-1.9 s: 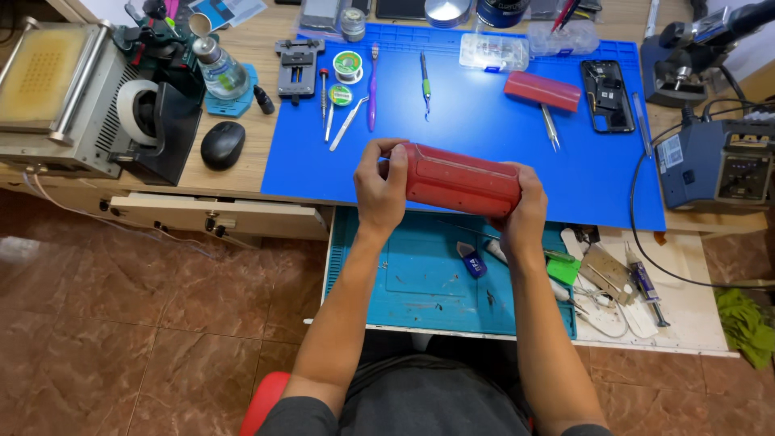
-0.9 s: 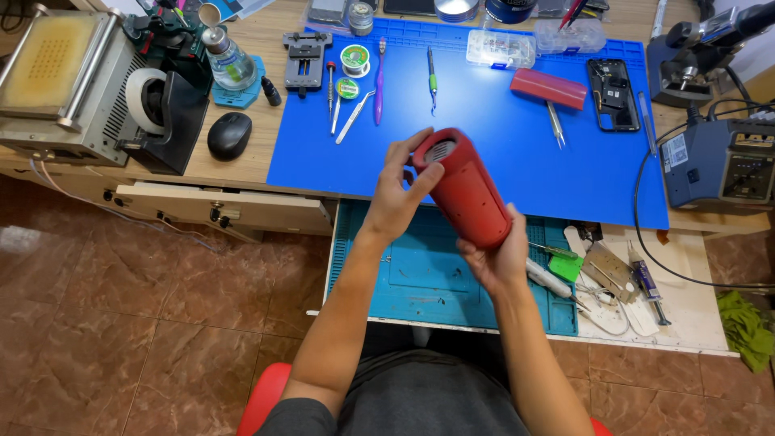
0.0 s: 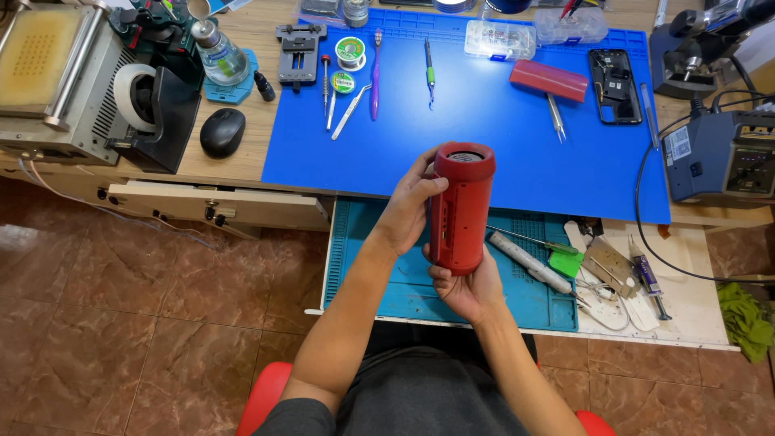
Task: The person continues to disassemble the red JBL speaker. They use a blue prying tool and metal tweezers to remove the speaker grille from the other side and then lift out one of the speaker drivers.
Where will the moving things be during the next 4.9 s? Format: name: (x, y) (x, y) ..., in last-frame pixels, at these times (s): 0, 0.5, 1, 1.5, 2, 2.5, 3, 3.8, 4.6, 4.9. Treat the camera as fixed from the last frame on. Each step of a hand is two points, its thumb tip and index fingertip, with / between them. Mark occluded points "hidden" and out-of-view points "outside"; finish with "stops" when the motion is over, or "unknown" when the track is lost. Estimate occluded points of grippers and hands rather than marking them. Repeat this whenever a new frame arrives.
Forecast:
red JBL speaker: (461, 207) (468, 213) (419, 204) (420, 225) (434, 240) (430, 238) (430, 236) (434, 224) (426, 233) (428, 218)
blue prying tool with metal blade: (472, 252) (472, 252) (472, 252) (471, 246) (488, 213) (478, 212) (473, 213) (476, 217) stops
left hand: (444, 183)/(451, 146) (454, 202)/(460, 150) (450, 181)/(411, 147) (441, 197)/(423, 168) (466, 223)/(444, 178) (468, 223)/(442, 172) (463, 227)/(435, 172) (463, 231)/(427, 175) (456, 232)/(430, 179) (450, 226)/(427, 177)
right hand: (469, 231)/(434, 233) (480, 220)/(444, 229) (473, 232)/(455, 232) (469, 251)/(479, 236) (480, 207)/(475, 199) (470, 204)/(466, 199) (467, 209)/(464, 207) (469, 213)/(468, 210) (470, 214)/(470, 211) (460, 218)/(462, 213)

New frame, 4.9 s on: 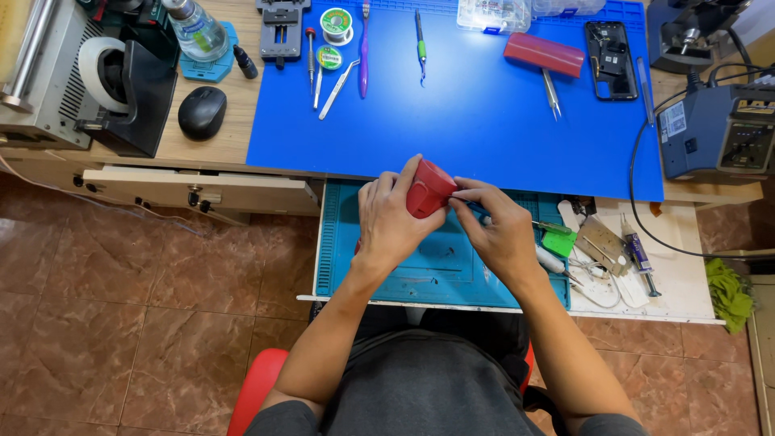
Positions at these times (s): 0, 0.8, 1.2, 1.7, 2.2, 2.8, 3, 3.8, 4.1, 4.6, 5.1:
red JBL speaker: (420, 201) (426, 194) (426, 195) (428, 193) (432, 192) (429, 191) (430, 191) (436, 206) (434, 205) (409, 212) (412, 207)
blue prying tool with metal blade: (467, 202) (467, 184) (467, 187) (466, 187) (467, 186) (468, 182) (468, 183) (508, 203) (506, 203) (500, 206) (498, 205)
left hand: (443, 209)/(419, 158) (451, 193)/(420, 145) (451, 195)/(419, 146) (454, 198)/(417, 154) (456, 196)/(419, 154) (455, 195)/(419, 153) (454, 195)/(419, 153) (455, 234)/(426, 167) (452, 234)/(423, 166) (376, 173)/(405, 167) (370, 169)/(409, 157)
right hand: (454, 200)/(456, 195) (460, 181)/(460, 179) (461, 184)/(460, 180) (460, 185)/(459, 181) (462, 184)/(462, 180) (460, 180)/(458, 178) (459, 181)/(459, 179) (484, 194)/(487, 189) (482, 195)/(485, 190) (495, 199)/(489, 194) (494, 198)/(487, 191)

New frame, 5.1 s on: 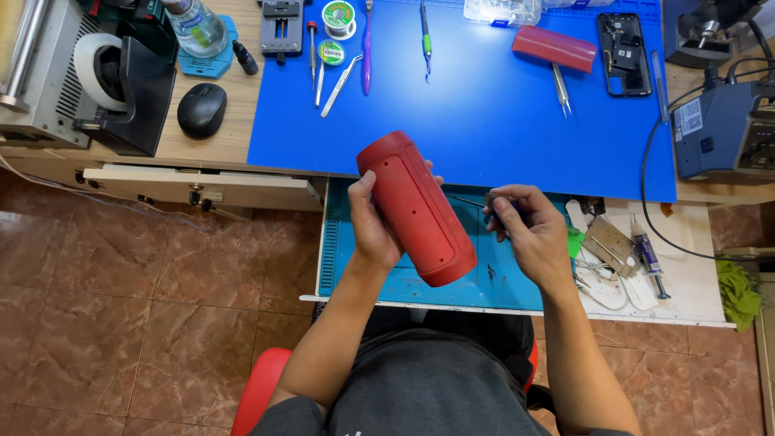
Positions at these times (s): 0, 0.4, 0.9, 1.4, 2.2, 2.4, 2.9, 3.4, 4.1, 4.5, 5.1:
red JBL speaker: (417, 210) (413, 216) (413, 231) (418, 253) (433, 216) (430, 219) (434, 214) (433, 212) (434, 209) (434, 204) (429, 191)
blue prying tool with metal blade: (505, 207) (499, 213) (494, 221) (498, 218) (486, 189) (477, 191) (479, 199) (468, 193) (466, 191) (505, 197) hidden
left hand: (373, 170)/(414, 157) (367, 179)/(420, 161) (372, 189)/(432, 169) (381, 198)/(453, 194) (435, 197)/(446, 157) (444, 187)/(451, 158) (453, 176)/(452, 155) (460, 177)/(455, 153) (458, 177)/(451, 155) (412, 163)/(404, 155) (351, 176)/(372, 166)
right hand: (501, 200)/(494, 192) (496, 208)/(488, 199) (491, 215)/(482, 207) (481, 215)/(478, 203) (477, 182)/(475, 182) (467, 191)/(469, 190) (468, 192)/(464, 190) (468, 191)/(463, 192) (467, 196)/(462, 193) (497, 189)/(488, 183) (501, 208)/(489, 167)

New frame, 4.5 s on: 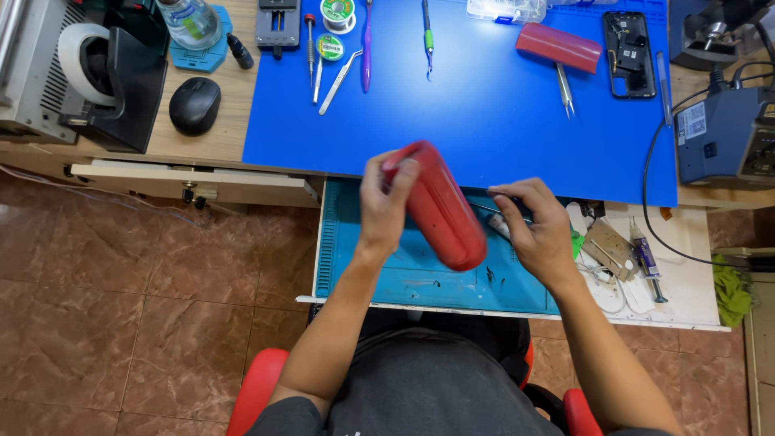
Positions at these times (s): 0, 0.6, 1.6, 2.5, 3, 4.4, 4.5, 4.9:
red JBL speaker: (436, 206) (431, 194) (445, 220) (439, 229) (438, 234) (439, 233) (438, 233) (437, 227)
blue prying tool with metal blade: (509, 201) hidden (528, 183) (492, 204) (488, 206) (488, 207) (488, 207) (479, 203)
left hand: (415, 164)/(405, 155) (352, 177)/(373, 166) (468, 215)/(438, 154) (451, 205)/(438, 162) (449, 205)/(445, 168) (457, 209)/(444, 166) (456, 209)/(444, 166) (477, 222)/(441, 161)
right hand: (501, 192)/(492, 186) (506, 212)/(493, 169) (514, 172)/(504, 147) (487, 200)/(483, 195) (482, 201)/(477, 196) (483, 202)/(479, 200) (482, 204)/(478, 199) (480, 196)/(477, 191)

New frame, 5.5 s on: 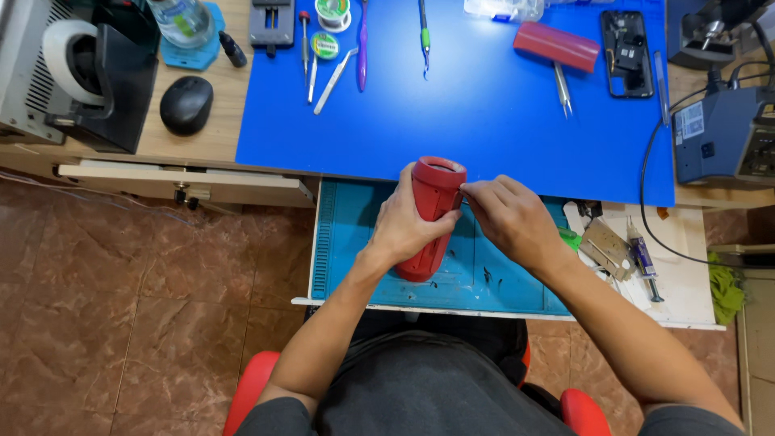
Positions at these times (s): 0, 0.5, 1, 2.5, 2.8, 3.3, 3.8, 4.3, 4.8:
right hand: (469, 194)/(466, 193) (466, 192)/(464, 193) (465, 194)/(465, 193) (463, 198)/(464, 184) (468, 188)/(468, 191) (464, 188)/(459, 190) (462, 186)/(460, 187) (461, 191)/(456, 193) (468, 211)/(472, 174)

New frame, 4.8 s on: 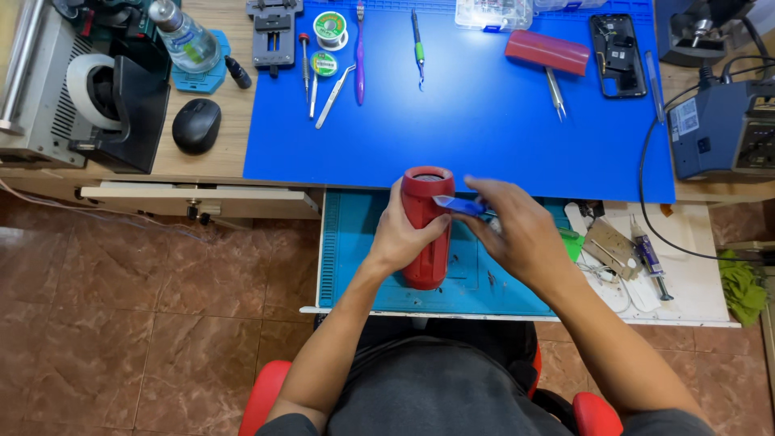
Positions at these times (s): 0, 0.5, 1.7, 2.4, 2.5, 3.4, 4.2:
red JBL speaker: (425, 228) (426, 235) (443, 225) (438, 237) (437, 234) (444, 217) (437, 220)
blue prying tool with metal blade: (461, 206) (451, 233) (495, 234) (470, 262) (469, 253) (464, 240) (451, 245)
left hand: (450, 220)/(418, 176) (445, 235)/(435, 179) (473, 236)/(416, 189) (437, 275)/(416, 210) (438, 264)/(418, 203) (446, 232)/(417, 184) (433, 232)/(414, 182)
right hand: (464, 216)/(465, 180) (465, 239)/(464, 206) (489, 232)/(475, 214) (463, 267)/(460, 268) (460, 254)/(457, 263) (464, 232)/(453, 241) (446, 235)/(446, 261)

